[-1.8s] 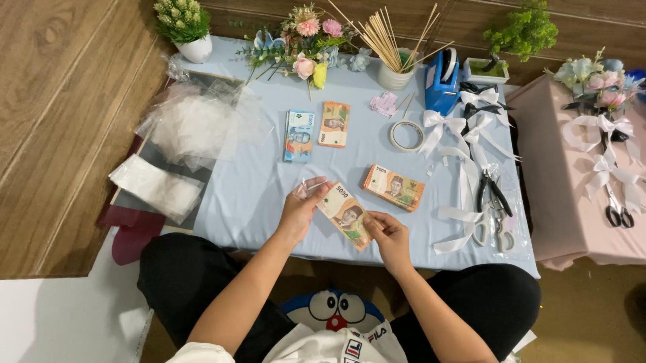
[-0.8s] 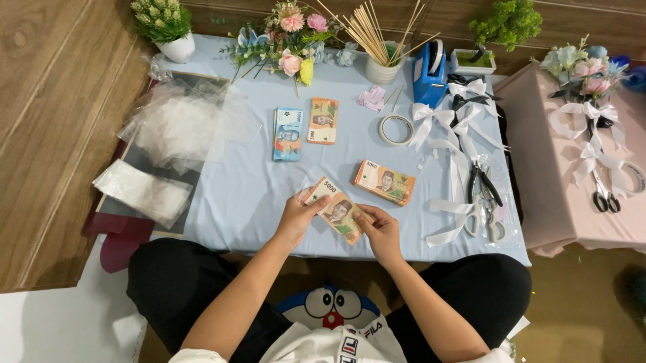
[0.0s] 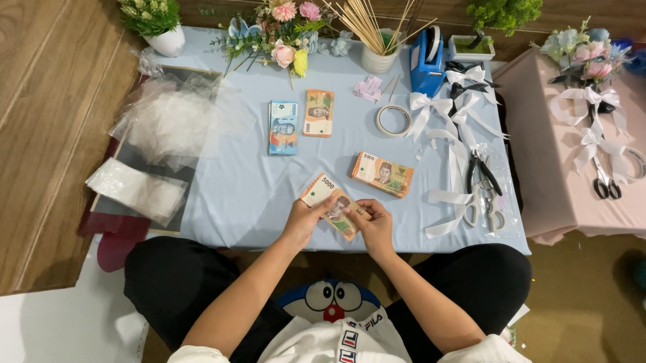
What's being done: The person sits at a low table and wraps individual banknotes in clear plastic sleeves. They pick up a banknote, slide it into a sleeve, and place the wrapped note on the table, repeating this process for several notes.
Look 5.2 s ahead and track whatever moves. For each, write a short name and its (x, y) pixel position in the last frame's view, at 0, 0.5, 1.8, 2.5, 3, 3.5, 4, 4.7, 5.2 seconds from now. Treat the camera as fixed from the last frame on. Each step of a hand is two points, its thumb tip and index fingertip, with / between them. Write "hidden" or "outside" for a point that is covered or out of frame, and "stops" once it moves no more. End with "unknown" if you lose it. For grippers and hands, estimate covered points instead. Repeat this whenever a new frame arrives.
orange 5000 banknote: (333, 207) (340, 199) (347, 197) (362, 188) (364, 183) (372, 187) (356, 193) (347, 200) (344, 200)
clear plastic sleeve: (333, 207) (340, 199) (347, 197) (362, 188) (364, 183) (372, 187) (356, 193) (347, 200) (344, 200)
left hand: (337, 197)/(331, 193) (354, 222)/(335, 202) (343, 212)/(346, 211) unknown
right hand: (343, 210)/(352, 205) (350, 203)/(358, 202) (353, 207)/(356, 201) (370, 195)/(376, 210) (371, 191)/(372, 199) (376, 189)/(384, 210) (363, 199)/(370, 211) (355, 204)/(358, 208) (352, 207)/(356, 215)

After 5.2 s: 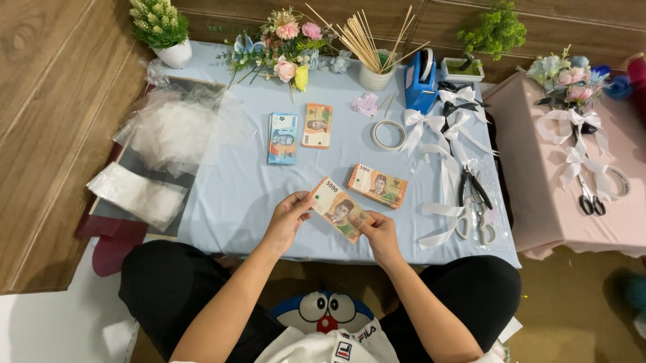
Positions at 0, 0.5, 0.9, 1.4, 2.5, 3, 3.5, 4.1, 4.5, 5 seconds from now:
right hand: (347, 216)/(350, 224) (345, 218)/(353, 223) (348, 220)/(353, 229) (346, 219)/(351, 227) (353, 215)/(363, 229) (355, 213)/(369, 231) (350, 216)/(358, 228) stops

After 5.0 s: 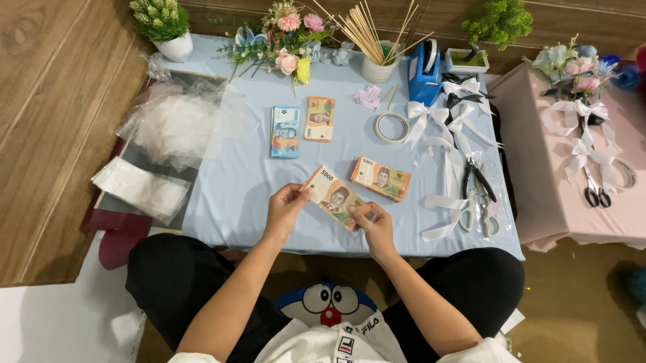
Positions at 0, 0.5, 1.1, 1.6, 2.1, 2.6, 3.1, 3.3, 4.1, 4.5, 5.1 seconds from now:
orange 5000 banknote: (336, 198) (335, 197) (334, 199) (306, 177) (320, 208) stops
clear plastic sleeve: (338, 199) (337, 198) (335, 200) (306, 175) (320, 206) stops
left hand: (314, 188)/(311, 189) (316, 190)/(313, 187) (310, 191)/(307, 190) (298, 200)/(298, 203) (321, 240)/(316, 233) (323, 266)/(317, 234) (315, 257)/(316, 235) (310, 244)/(316, 234) (308, 231)/(314, 199) (312, 223)/(310, 191) (310, 182)/(307, 179)
right hand: (349, 207)/(356, 217) (348, 209)/(357, 217) (352, 203)/(356, 207) (361, 204)/(359, 203) (336, 232)/(330, 228) (331, 229)/(321, 220) (333, 203)/(325, 198) (331, 227)/(327, 224) (331, 234)/(326, 197) stops

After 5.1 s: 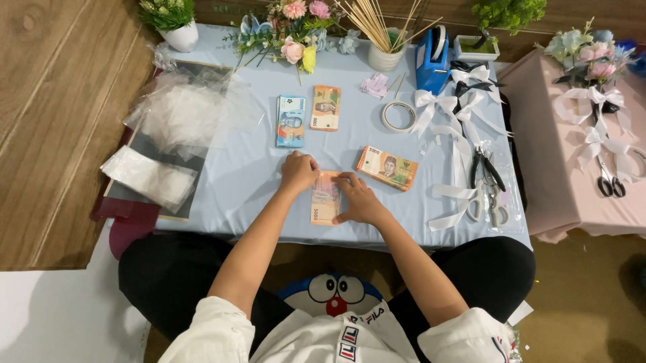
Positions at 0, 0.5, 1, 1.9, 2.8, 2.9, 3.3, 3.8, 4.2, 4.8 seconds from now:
orange 5000 banknote: (325, 198) (332, 186) (357, 198) (343, 200) (352, 194) (353, 195) (354, 191) (351, 205) (326, 164) (325, 107)
clear plastic sleeve: (325, 196) (329, 180) (357, 195) (343, 199) (352, 194) (353, 195) (354, 191) (351, 205) (326, 164) (325, 107)
left hand: (317, 173)/(314, 170) (315, 170)/(312, 162) (336, 185)/(321, 170) (335, 186)/(341, 180) (342, 186)/(343, 183) (342, 186)/(343, 183) (342, 186)/(339, 186) (341, 192)/(339, 186) (316, 150)/(315, 146) (316, 88)/(309, 74)
right hand: (336, 226)/(334, 182) (344, 192)/(346, 175) (358, 196)/(364, 184) (361, 193)/(364, 179) (365, 191)/(369, 186) (366, 191)/(370, 187) (368, 190)/(371, 190) (359, 196)/(364, 193) (392, 194)/(397, 185) (419, 197)/(430, 181)

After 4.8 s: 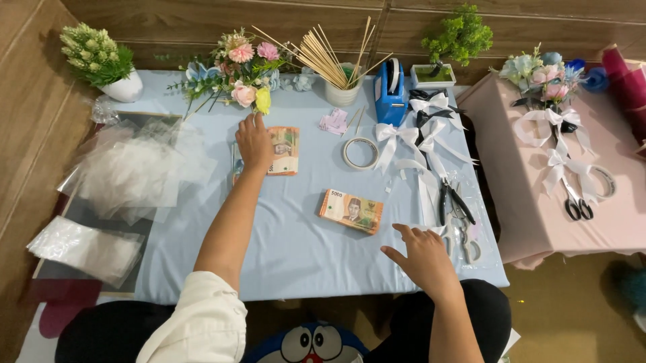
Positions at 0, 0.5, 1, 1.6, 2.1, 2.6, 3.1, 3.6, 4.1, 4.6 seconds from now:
clear plastic sleeve: hidden hidden hidden hidden hidden (145, 169) (141, 164) (239, 203) (312, 262) (305, 250)
left hand: (271, 132)/(263, 119) (301, 145)/(289, 126) (307, 149)/(289, 127) (211, 181)/(190, 157) (159, 186)/(145, 164) (154, 180)/(152, 177) (139, 173)/(138, 169) (230, 222)/(230, 217) (314, 268)/(299, 239) (304, 260)/(304, 253)
right hand: (384, 248)/(395, 227) (378, 256)/(390, 228) (384, 248)/(396, 226) (392, 244)/(407, 224) (383, 243)/(399, 227) (379, 245)/(395, 227) (379, 246)/(394, 228) (336, 258)/(333, 240) (324, 262)/(322, 239) (314, 263)/(321, 240)

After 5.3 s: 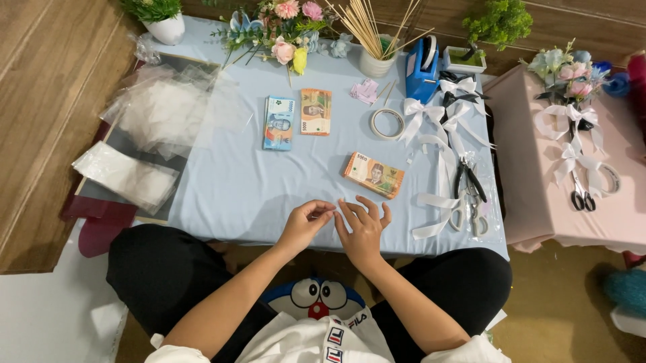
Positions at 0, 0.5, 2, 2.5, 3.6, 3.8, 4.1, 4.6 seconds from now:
clear plastic sleeve: (334, 213) (333, 215) (339, 207) (300, 221) (332, 206) (342, 204) (325, 213) (294, 191)
left hand: (334, 213)/(335, 206) (333, 214)/(336, 211) (324, 205)/(325, 202) (305, 200)/(308, 195) (297, 190)/(292, 181) (322, 200)/(324, 202) (324, 197)/(330, 200) (303, 195)/(305, 188)
right hand: (337, 212)/(339, 202) (337, 212)/(337, 209) (369, 187)/(369, 194) (391, 176)/(378, 173) (354, 201)/(351, 202) (352, 197)/(352, 195) (328, 218)/(327, 217) (347, 215)/(336, 200)

